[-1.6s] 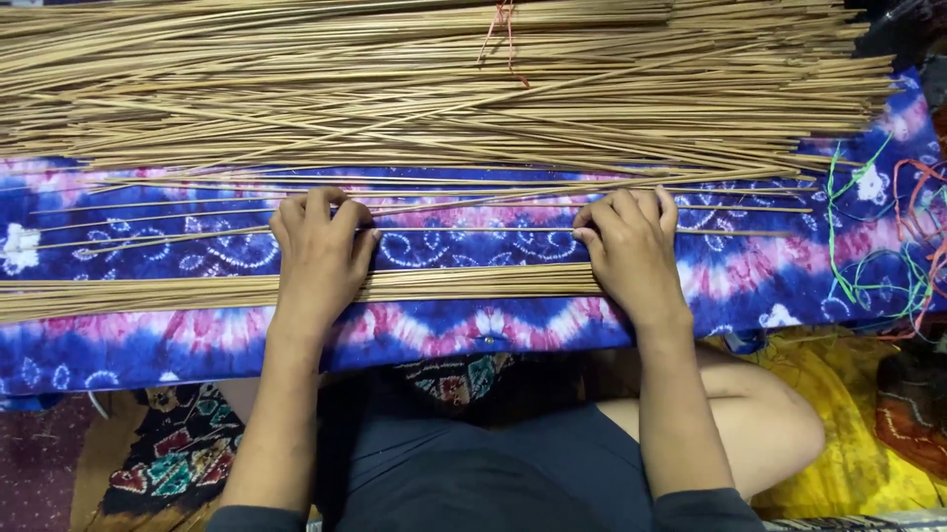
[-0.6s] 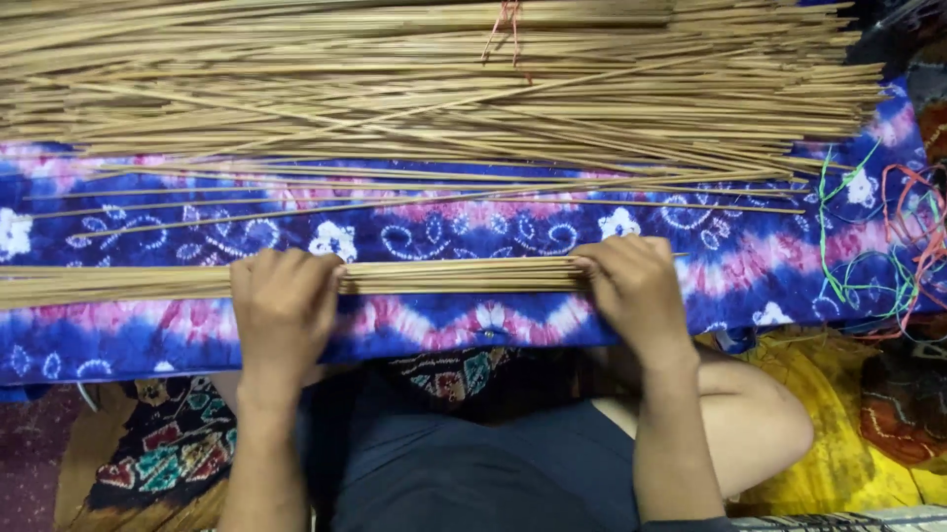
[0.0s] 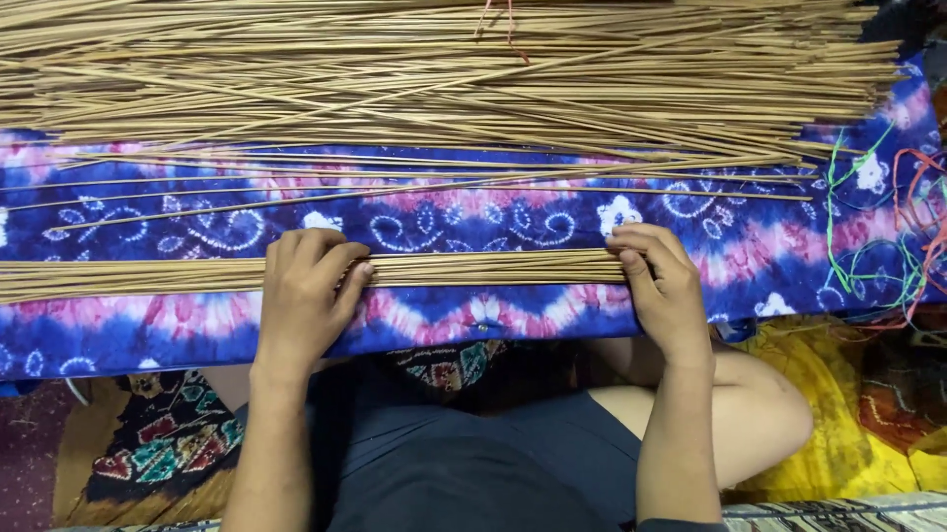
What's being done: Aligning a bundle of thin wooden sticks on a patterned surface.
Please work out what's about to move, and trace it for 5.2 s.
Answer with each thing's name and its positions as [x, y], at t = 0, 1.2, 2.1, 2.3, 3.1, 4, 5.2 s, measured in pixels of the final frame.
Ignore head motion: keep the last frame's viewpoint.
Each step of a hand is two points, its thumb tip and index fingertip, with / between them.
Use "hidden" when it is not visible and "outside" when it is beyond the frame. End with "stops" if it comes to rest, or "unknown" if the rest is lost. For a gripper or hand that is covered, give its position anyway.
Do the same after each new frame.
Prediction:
thin wooden stick: [417, 186] [417, 186] [417, 186] [417, 186] [417, 186] [404, 208] hidden
left hand: [370, 263]/[367, 255] [378, 251]/[362, 243] [380, 253]/[364, 245] [382, 256]/[362, 245] [411, 279]/[384, 254] [336, 225]/[334, 217] [352, 285]/[336, 261]
right hand: [622, 249]/[604, 246] [653, 267]/[628, 238] [629, 253]/[628, 249] [636, 259]/[637, 255] [608, 273]/[596, 250] [590, 217]/[591, 178] [622, 271]/[615, 244]

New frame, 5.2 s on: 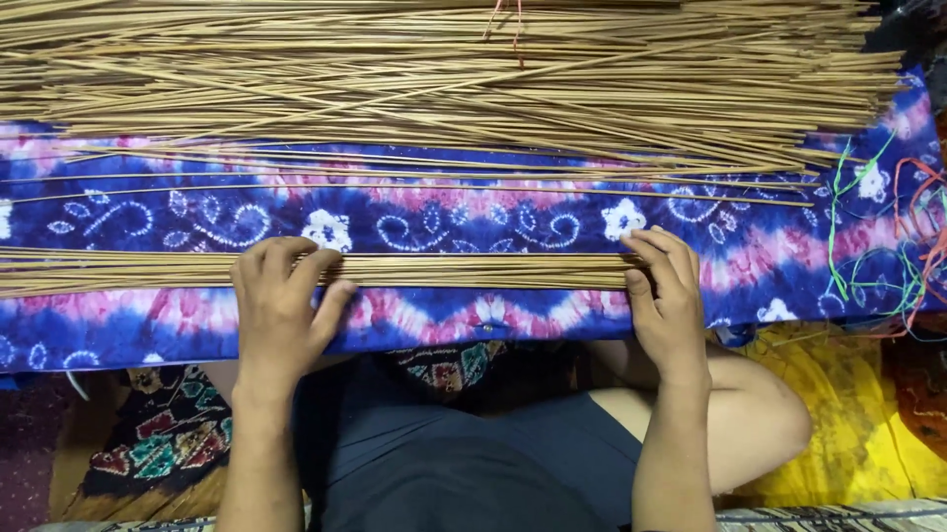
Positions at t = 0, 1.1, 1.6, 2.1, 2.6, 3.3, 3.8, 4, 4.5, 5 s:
thin wooden stick: [414, 188] [421, 189] [427, 198] [378, 255] hidden hidden hidden hidden hidden hidden
left hand: [356, 281]/[339, 257] [401, 209]/[383, 192] [395, 198]/[369, 192] [441, 263]/[419, 282] [376, 272]/[372, 268] [375, 283]/[355, 257] [377, 275]/[347, 260] [379, 277]/[348, 260] [374, 273]/[356, 246] [348, 230]/[327, 259]
right hand: [625, 268]/[618, 241] [588, 211]/[583, 191] [579, 198]/[587, 196] [509, 256]/[515, 262] [542, 261]/[544, 258] [592, 284]/[594, 253] [598, 291]/[601, 267] [597, 295]/[607, 275] [593, 281]/[608, 265] [662, 295]/[664, 226]

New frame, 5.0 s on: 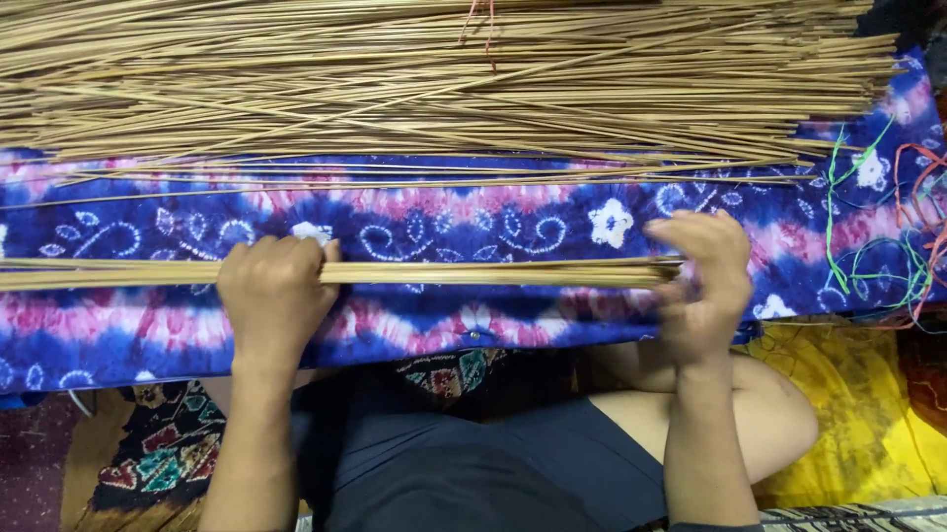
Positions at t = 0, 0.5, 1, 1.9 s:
left hand: [334, 243]/[314, 273] [346, 241]/[329, 276] [391, 245]/[367, 280] [382, 272]/[359, 241]
right hand: [644, 304]/[648, 232] [752, 210]/[664, 188] [521, 295]/[523, 254] [538, 279]/[540, 246]

